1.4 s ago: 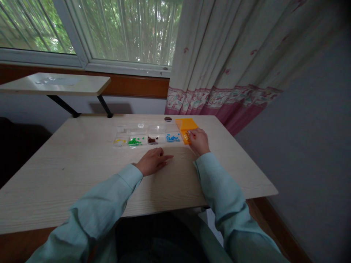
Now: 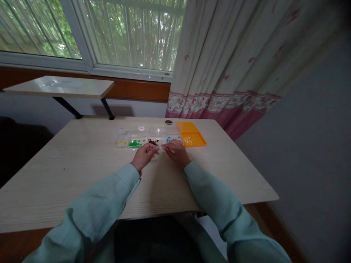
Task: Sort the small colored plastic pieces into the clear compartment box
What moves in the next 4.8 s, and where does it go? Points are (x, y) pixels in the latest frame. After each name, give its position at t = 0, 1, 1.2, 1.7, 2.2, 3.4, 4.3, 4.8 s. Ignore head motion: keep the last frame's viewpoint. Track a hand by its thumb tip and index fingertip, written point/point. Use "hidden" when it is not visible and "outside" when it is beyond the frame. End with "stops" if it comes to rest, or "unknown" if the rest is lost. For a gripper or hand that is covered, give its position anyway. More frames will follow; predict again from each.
left hand: (158, 148)/(156, 151) (158, 149)/(157, 146) (157, 148)/(158, 146) (157, 147)/(157, 146) (157, 148)/(157, 147) (122, 134)/(120, 128) unknown
right hand: (164, 148)/(162, 147) (159, 152)/(157, 152) (161, 149)/(159, 148) (197, 134)/(195, 135) (198, 133)/(195, 136) (204, 133)/(201, 135) (201, 134)/(202, 132) (198, 134)/(199, 132)

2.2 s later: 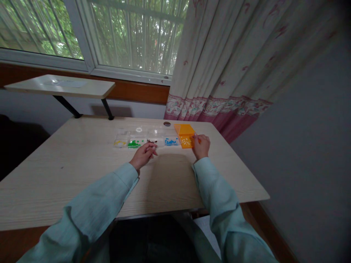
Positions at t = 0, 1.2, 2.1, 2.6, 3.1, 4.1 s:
left hand: (156, 148)/(156, 147) (122, 134)/(119, 128) unknown
right hand: (196, 135)/(193, 138) (201, 135)/(198, 136) (198, 136)/(199, 134) (196, 136)/(197, 134) (196, 136)/(196, 134) (193, 136)/(194, 133)

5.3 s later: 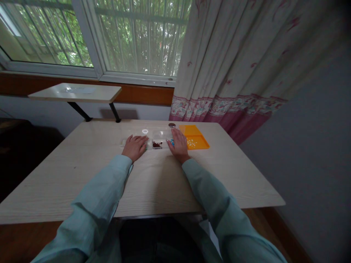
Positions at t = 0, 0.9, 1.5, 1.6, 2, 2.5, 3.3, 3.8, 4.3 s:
left hand: (146, 145)/(149, 139) (146, 143)/(149, 136) (146, 144)/(148, 137) (145, 144)/(148, 137) (145, 144)/(149, 137) (155, 150)/(157, 140) stops
right hand: (169, 140)/(172, 129) (164, 141)/(167, 129) (168, 144)/(165, 143) (167, 145)/(165, 146) (167, 145)/(163, 145) (166, 146)/(163, 144) (180, 136)/(181, 126) (186, 142)/(182, 139) (184, 146)/(179, 143)

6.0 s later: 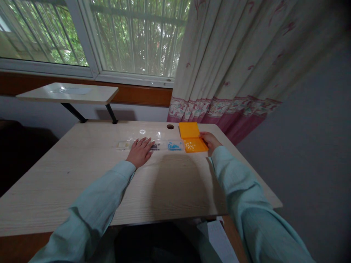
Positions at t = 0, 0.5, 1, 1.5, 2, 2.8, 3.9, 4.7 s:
clear box of blue pieces: (175, 145) (175, 145) (175, 145) (175, 145) (175, 145) (174, 146) (195, 142) (195, 142)

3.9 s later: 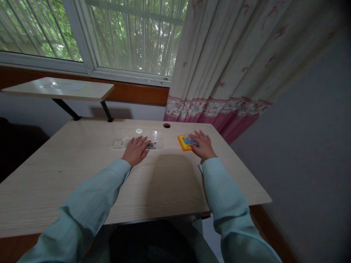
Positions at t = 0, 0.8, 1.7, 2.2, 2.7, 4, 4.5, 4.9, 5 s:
clear box of brown pieces: (155, 144) (154, 145) (191, 135) (192, 136) hidden (190, 136) stops
clear box of green pieces: hidden hidden hidden hidden hidden (152, 150) (156, 145) stops
left hand: (147, 150)/(150, 141) (147, 150)/(149, 139) (147, 151)/(149, 140) (147, 151)/(149, 140) (147, 151)/(149, 140) (150, 157)/(150, 140) (150, 153)/(150, 137) stops
right hand: (192, 144)/(190, 135) (156, 152)/(156, 142) (196, 137)/(195, 131) (200, 140)/(197, 134) unknown

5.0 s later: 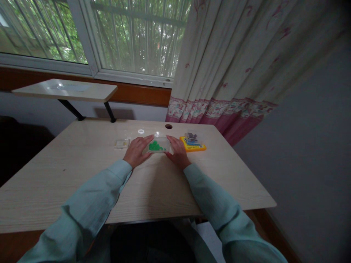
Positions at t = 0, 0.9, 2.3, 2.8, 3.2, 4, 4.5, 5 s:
clear box of green pieces: (159, 145) (167, 140) (198, 135) stops
small clear box of yellow pieces: (122, 143) (122, 143) (122, 143) (123, 143) (151, 150) (207, 129) (199, 132) (195, 131)
left hand: (152, 151)/(153, 137) (148, 148)/(150, 135) (142, 145)/(145, 134) (126, 148)/(123, 133) (151, 156)/(150, 139) (152, 153)/(154, 141) stops
right hand: (165, 151)/(167, 137) (168, 147)/(174, 134) (210, 135)/(211, 129) (197, 137)/(199, 128) (160, 158)/(159, 145) (208, 133)/(211, 126) (203, 135)/(203, 128) (197, 137)/(199, 127)

